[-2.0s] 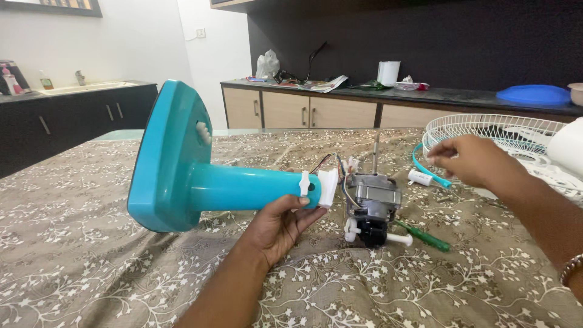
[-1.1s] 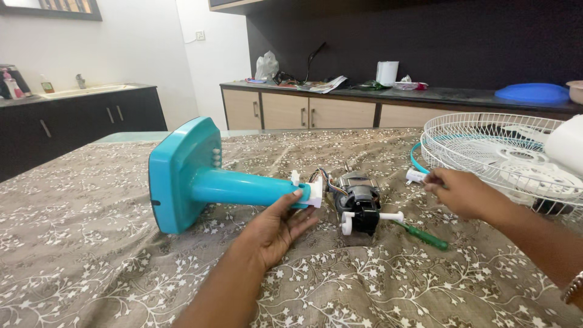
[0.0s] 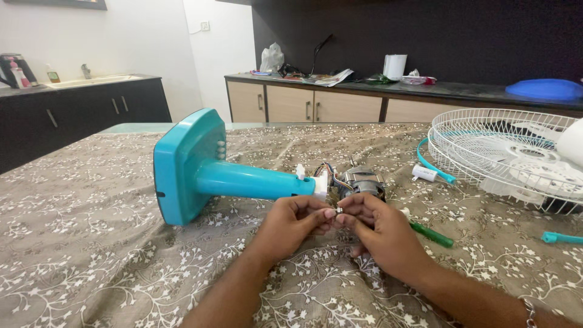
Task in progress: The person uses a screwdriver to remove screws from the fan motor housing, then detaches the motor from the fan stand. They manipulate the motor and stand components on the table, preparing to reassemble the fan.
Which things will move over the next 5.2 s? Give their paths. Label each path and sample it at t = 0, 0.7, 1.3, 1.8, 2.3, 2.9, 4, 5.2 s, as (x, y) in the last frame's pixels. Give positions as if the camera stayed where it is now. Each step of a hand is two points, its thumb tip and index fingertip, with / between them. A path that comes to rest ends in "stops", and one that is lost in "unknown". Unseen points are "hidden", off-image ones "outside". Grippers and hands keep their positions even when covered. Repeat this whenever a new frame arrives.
left hand: (329, 212)/(332, 214) (329, 220)/(330, 222) (328, 218)/(330, 214) (324, 214)/(327, 208) (323, 213)/(326, 207) (323, 212)/(326, 208) (324, 215)/(327, 209) (331, 224)/(331, 216)
right hand: (344, 220)/(339, 211) (341, 224)/(340, 214) (353, 210)/(343, 215) (365, 198)/(341, 216) (355, 204)/(340, 208) (366, 201)/(344, 205) (365, 196)/(339, 217) (344, 214)/(338, 219)

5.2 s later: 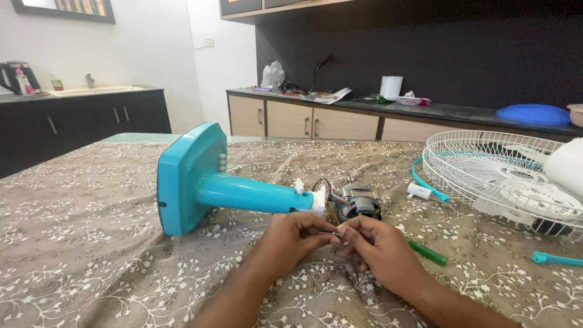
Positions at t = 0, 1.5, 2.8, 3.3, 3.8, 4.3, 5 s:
left hand: (330, 241)/(330, 233) (330, 236)/(330, 225) (330, 233)/(330, 218) (330, 234)/(328, 221) (329, 238)/(323, 228) (331, 236)/(327, 221) (331, 235)/(330, 227)
right hand: (343, 231)/(336, 235) (347, 231)/(344, 225) (347, 230)/(339, 226) (349, 229)/(341, 225) (348, 236)/(345, 223) (357, 232)/(350, 226) (349, 238)/(348, 225)

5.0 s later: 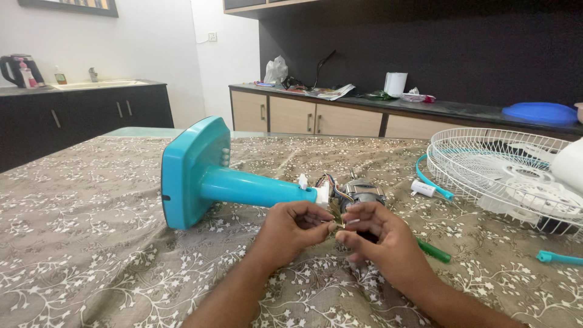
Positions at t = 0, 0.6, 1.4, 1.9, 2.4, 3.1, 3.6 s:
left hand: (331, 230)/(330, 222) (329, 227)/(330, 219) (333, 213)/(323, 242) (336, 237)/(324, 242) (338, 239)/(327, 231) (343, 244)/(322, 239) (343, 242)/(311, 244)
right hand: (349, 233)/(348, 220) (344, 238)/(338, 231) (348, 238)/(345, 229) (344, 238)/(343, 229) (344, 236)/(346, 227) stops

